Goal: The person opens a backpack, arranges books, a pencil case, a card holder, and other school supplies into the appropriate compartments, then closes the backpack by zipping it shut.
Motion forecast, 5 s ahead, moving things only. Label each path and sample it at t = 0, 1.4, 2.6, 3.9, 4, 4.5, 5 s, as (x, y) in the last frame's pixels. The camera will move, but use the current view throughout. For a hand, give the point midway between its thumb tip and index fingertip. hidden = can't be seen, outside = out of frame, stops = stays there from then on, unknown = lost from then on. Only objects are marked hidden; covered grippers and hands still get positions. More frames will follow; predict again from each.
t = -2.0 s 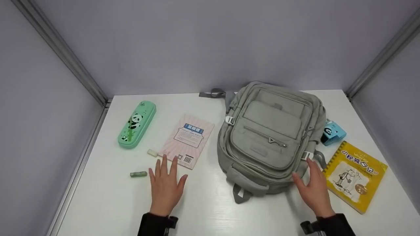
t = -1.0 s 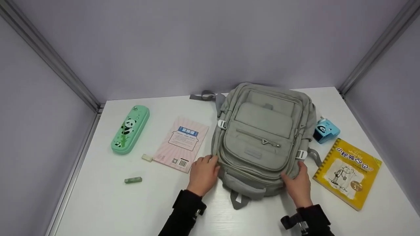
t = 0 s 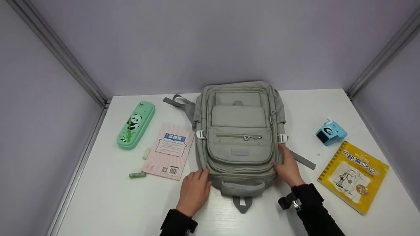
left hand: (210, 174) (225, 172) (223, 173) (223, 174) (225, 173) (224, 174) (232, 177)
right hand: (278, 152) (287, 135) (292, 157) (247, 188) (245, 188) (226, 183) (243, 182)

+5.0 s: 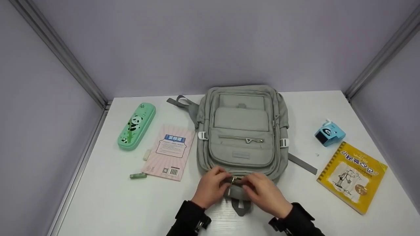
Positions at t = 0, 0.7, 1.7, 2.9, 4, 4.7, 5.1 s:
pink book: (169, 152) (169, 152) (169, 152) (169, 152) (171, 153) (180, 169) (179, 169)
left hand: (231, 178) (231, 184) (194, 165) (193, 132) (179, 175) (176, 186) (167, 190)
right hand: (242, 182) (261, 183) (252, 182) (238, 189) (261, 164) (265, 143) (266, 142)

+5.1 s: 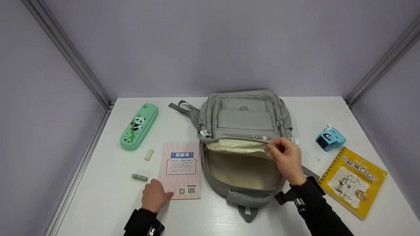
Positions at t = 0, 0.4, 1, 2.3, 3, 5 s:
pink book: (180, 170) (180, 170) (173, 181) hidden hidden hidden
left hand: (167, 190) (166, 191) (153, 186) unknown
right hand: (267, 144) (267, 143) (270, 132) (270, 134) (266, 144) (361, 189)

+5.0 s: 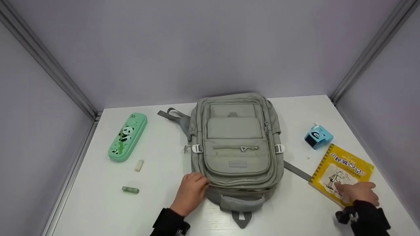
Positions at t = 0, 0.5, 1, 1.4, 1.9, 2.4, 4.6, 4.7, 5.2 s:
yellow book: (341, 175) (342, 175) (341, 172) (336, 171) (310, 180) (276, 190) hidden (232, 157) hidden
left hand: (210, 182) (210, 183) (213, 173) (219, 178) (218, 140) (215, 122) (213, 136) (213, 140) (214, 172)
right hand: (350, 184) (351, 187) (359, 174) (357, 170) unknown

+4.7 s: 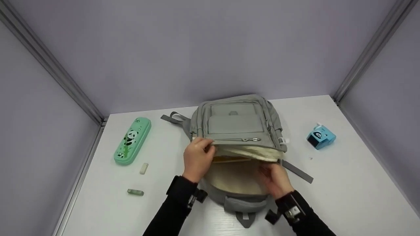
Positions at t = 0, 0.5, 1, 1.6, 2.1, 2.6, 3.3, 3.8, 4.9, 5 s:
left hand: (214, 142) (215, 174) (203, 172) (186, 149) (193, 149) (193, 157) (195, 182) (215, 196) (243, 197) (246, 197)
right hand: (263, 159) (291, 166) (262, 178) (250, 193) (249, 195) (248, 193) (248, 190) (248, 190) (247, 186) (247, 186)

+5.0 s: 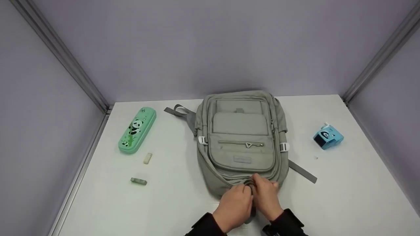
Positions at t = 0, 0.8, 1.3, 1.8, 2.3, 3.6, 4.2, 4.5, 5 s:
grey backpack: (242, 147) (242, 147) (242, 147) (242, 148) (239, 149) (235, 151) (235, 152) stops
left hand: (250, 193) (220, 182) (229, 186) (231, 189) (221, 189) (209, 193) (209, 193) (213, 192) (224, 197)
right hand: (251, 182) (245, 190) (236, 195) (252, 194) (285, 181) (287, 146) (287, 153) (286, 153) (277, 133)

